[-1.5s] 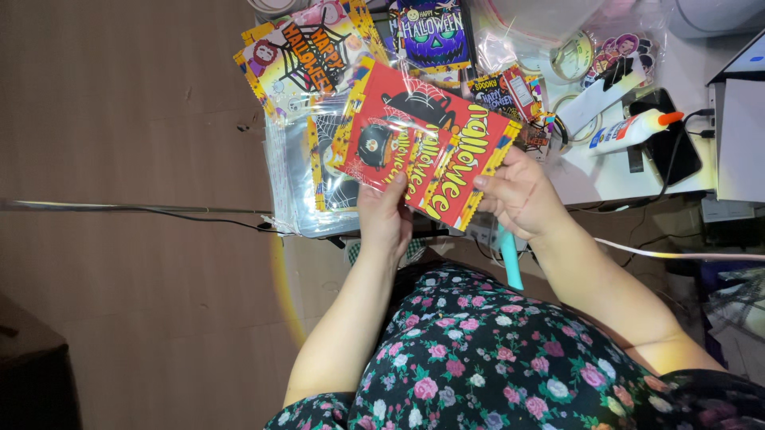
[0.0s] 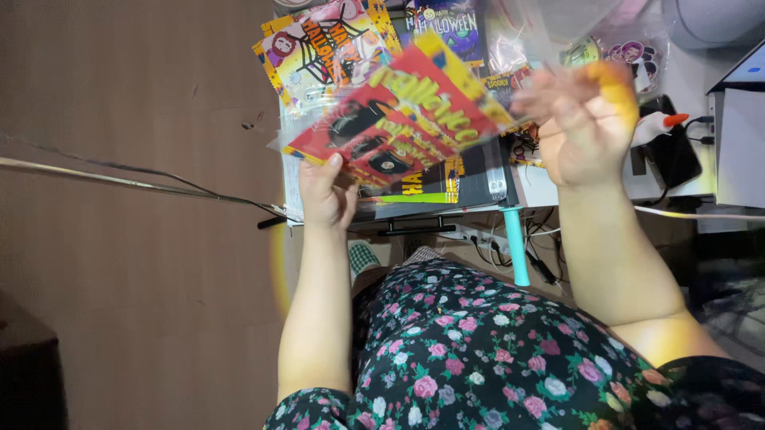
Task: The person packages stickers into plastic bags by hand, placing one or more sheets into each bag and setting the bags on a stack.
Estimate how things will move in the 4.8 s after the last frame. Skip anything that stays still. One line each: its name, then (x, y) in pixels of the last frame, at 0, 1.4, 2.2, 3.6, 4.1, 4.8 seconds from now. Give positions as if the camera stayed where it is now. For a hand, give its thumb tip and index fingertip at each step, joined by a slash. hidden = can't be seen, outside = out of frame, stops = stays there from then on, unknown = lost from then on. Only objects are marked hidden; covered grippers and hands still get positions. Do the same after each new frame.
bagged red Halloween sheets: (394, 117) (383, 159) (335, 148) stops
large white spiderweb sheet: (325, 50) (325, 50) (325, 50) outside (393, 116) (417, 90)
left hand: (342, 155)/(330, 133) (407, 227)/(406, 163) (427, 218)/(410, 155) (363, 30)/(366, 2) (437, 183)/(424, 148) (412, 89)/(392, 77)
right hand: (557, 101)/(581, 69) (387, 127)/(389, 91) (486, 86)/(490, 72) (445, 76)/(449, 75) (449, 65)/(442, 54) (456, 100)/(462, 89)

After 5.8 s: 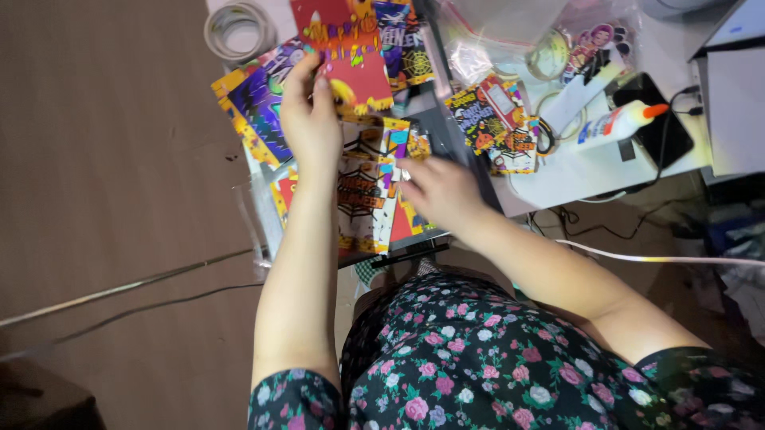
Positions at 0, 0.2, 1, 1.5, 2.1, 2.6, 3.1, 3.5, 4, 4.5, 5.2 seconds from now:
large white spiderweb sheet: (371, 149) (371, 149) (371, 149) (371, 149) (371, 149) (371, 149) (371, 149) (354, 147) (365, 165) (345, 128) (332, 146)
medium white spiderweb sheet: (362, 201) (362, 201) (362, 201) (362, 201) (362, 201) (362, 201) (346, 190) (349, 190) (355, 177) (354, 162) (349, 176)
small white spiderweb sheet: (516, 149) (523, 144) (555, 117) (577, 99) (524, 151) (484, 171) (411, 198) (390, 200) (377, 180) (388, 176) (391, 194)
small white spiderweb sheet: hidden hidden hidden hidden (496, 127) (436, 184) (382, 202) hidden hidden hidden hidden
red sheet with yellow character: (344, 54) (377, 35) (373, 47) stops
small black Halloween sheet: (476, 119) (476, 119) (467, 105) (487, 112) (489, 125) (491, 137) stops
left hand: (317, 81)/(314, 58) (352, 50)/(351, 25) (492, 127)/(496, 110) (500, 135)/(512, 105) (496, 141)/(497, 120) (414, 181)/(402, 158) (355, 194)/(325, 179) (339, 196)/(318, 177) (337, 199)/(321, 183) (374, 195)/(326, 167) (363, 212)/(323, 189)
right hand: (404, 184)/(400, 161) (499, 143)/(493, 125) (524, 134)/(529, 113) (581, 100)/(595, 95) (540, 132)/(543, 126) (492, 145)/(496, 137) (415, 186)/(420, 166) (393, 197)/(404, 169) (399, 177)/(422, 142) (391, 176)/(400, 139) (472, 59)/(483, 48)

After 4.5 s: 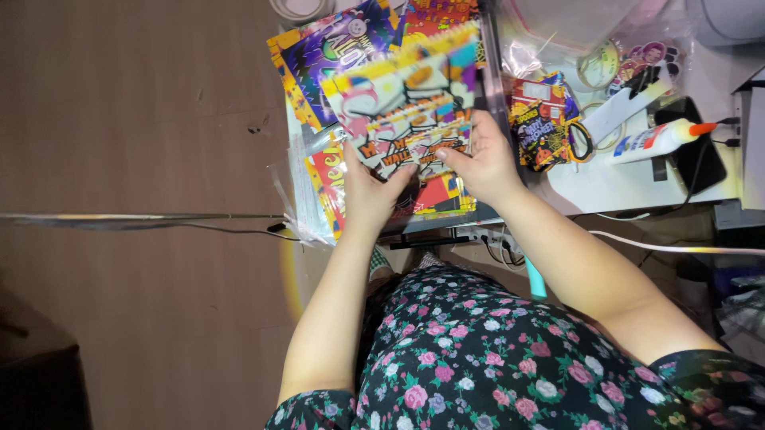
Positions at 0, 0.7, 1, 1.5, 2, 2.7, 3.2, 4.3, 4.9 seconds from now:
large white spiderweb sheet: (404, 93) (383, 114) (384, 110) (400, 102) (432, 104) (433, 113) (433, 113) (523, 47) (396, 96)
medium white spiderweb sheet: (406, 129) (393, 147) (391, 143) (405, 135) (434, 137) (440, 143) (440, 143) (519, 90) (416, 132)
small white spiderweb sheet: (436, 149) (433, 170) (426, 170) (435, 161) (466, 162) (462, 164) (462, 164) (555, 127) (448, 159)
clear plastic bag: hidden hidden hidden (551, 4) (544, 14) (443, 194) (410, 159) (371, 165) (373, 189)
left hand: (418, 167)/(374, 133) (401, 185)/(365, 157) (404, 179)/(355, 152) (423, 190)/(398, 162) (455, 192)/(435, 163) (416, 202)/(398, 136) (357, 182)/(320, 132) (435, 192)/(409, 152) (419, 157)/(381, 138)
right hand: (435, 152)/(451, 117) (524, 56)/(535, 48) (533, 33)/(547, 9) (526, 53)/(540, 48) (549, 32)/(552, 27) (507, 134)/(508, 125) (507, 95)/(505, 85) (538, 124)/(568, 71) (460, 181)/(466, 120)

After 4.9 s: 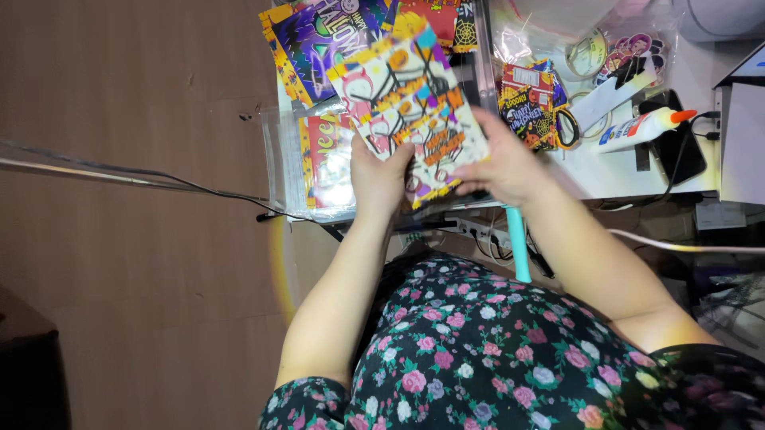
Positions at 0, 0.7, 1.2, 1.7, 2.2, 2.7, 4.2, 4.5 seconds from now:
large white spiderweb sheet: (394, 84) (419, 91) (536, 89) (488, 131) (453, 120) (407, 42) (397, 68) (393, 69)
medium white spiderweb sheet: (412, 122) (413, 133) (501, 124) (474, 168) (453, 161) (402, 93) (390, 116) (395, 112)
small white spiderweb sheet: (442, 149) (441, 174) (508, 164) (496, 203) (470, 204) (425, 122) (420, 145) (434, 143)
small white spiderweb sheet: hidden (437, 229) (426, 222) (465, 239) (454, 195) (418, 118) hidden hidden
left hand: (414, 146)/(378, 127) (423, 168)/(385, 131) (424, 247)/(433, 230) (460, 239)/(467, 232) (470, 203)/(453, 131) (408, 140)/(384, 107) (400, 145)/(384, 132) (402, 138)/(387, 128)
right hand: (454, 171)/(461, 113) (444, 168)/(443, 135) (513, 159)/(527, 122) (499, 196)/(500, 164) (462, 186)/(456, 156) (442, 119)/(464, 88) (420, 134)/(432, 94) (441, 136)/(455, 102)

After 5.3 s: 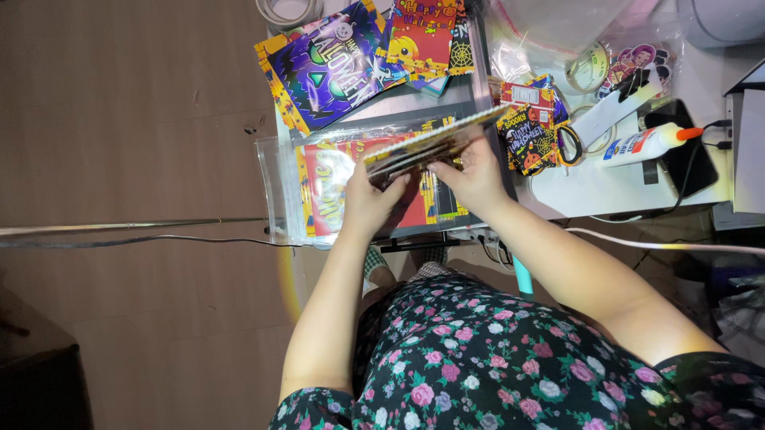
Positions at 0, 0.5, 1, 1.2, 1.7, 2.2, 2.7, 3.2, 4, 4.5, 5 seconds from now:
large white spiderweb sheet: (436, 137) (570, 50) (581, 81) (581, 84) (569, 86) (529, 93) (524, 99) (512, 100) (502, 166) (508, 166) (491, 161)
medium white spiderweb sheet: (418, 153) (526, 89) (526, 108) (524, 117) (517, 119) (491, 125) (479, 125) (460, 127) (450, 162) (451, 151) (439, 152)
small white spiderweb sheet: (424, 161) (508, 120) (521, 140) (518, 145) (511, 154) (484, 160) (470, 154) (444, 150) (422, 177) (419, 163) (406, 150)
clear plastic bag: (341, 182) (341, 182) (364, 181) (365, 183) (371, 178) (378, 181) (395, 180) (389, 180) (390, 183) (398, 184) (404, 160)
left hand: (406, 178)/(385, 146) (442, 194)/(409, 157) (434, 198)/(416, 175) (436, 209)/(426, 187) (415, 178)/(387, 153) (443, 180)/(446, 172) (460, 182)/(456, 149) (466, 205)/(469, 150) (462, 261)/(486, 191) (483, 239)/(478, 175) (375, 196)/(337, 201)
right hand: (431, 166)/(449, 135) (536, 120)/(549, 81) (538, 143)/(560, 115) (535, 143)/(556, 115) (530, 148)/(552, 116) (496, 150)/(515, 127) (484, 137)/(502, 127) (468, 154)/(479, 141) (513, 181)/(511, 150) (511, 178)/(515, 146) (499, 178)/(500, 143)

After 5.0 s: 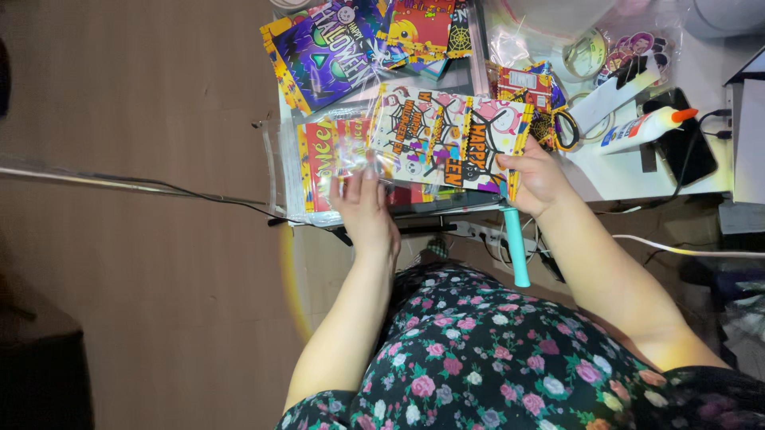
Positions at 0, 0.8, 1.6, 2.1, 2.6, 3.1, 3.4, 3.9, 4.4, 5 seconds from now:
large white spiderweb sheet: (488, 143) (457, 138) (427, 130) (434, 127) (406, 143) (400, 156) (386, 154) (409, 127) (399, 140) (415, 175)
medium white spiderweb sheet: (436, 134) (404, 121) (379, 122) (386, 125) (365, 152) (368, 167) (351, 164) (374, 138) (364, 143) (368, 177)
small white spiderweb sheet: (404, 131) (369, 118) (339, 120) (344, 126) (332, 158) (346, 178) (330, 176) (358, 153) (346, 159) hidden
clear plastic bag: (400, 137) (419, 130) (399, 126) (398, 128) (383, 146) (380, 159) (375, 161) (392, 141) (383, 148) (392, 176)
clear plastic bag: hidden hidden hidden hidden hidden hidden hidden (575, 0) (564, 1) (554, 13)
left hand: (371, 172)/(335, 181) (408, 153)/(387, 144) (420, 164)/(403, 148) (332, 164)/(308, 139) (339, 177)/(316, 152) (321, 158)/(275, 123) (424, 233)/(420, 175) (443, 182)/(448, 147) (409, 201)/(381, 154) (387, 189)/(395, 150)
right hand: (495, 160)/(496, 125) (474, 143)/(470, 118) (537, 117)/(476, 127) (501, 130)/(496, 122) (459, 141)/(461, 126) (453, 151)/(475, 108) (489, 114)/(496, 100) (546, 42)/(549, 42) (553, 34)/(557, 34) outside/(590, 1)

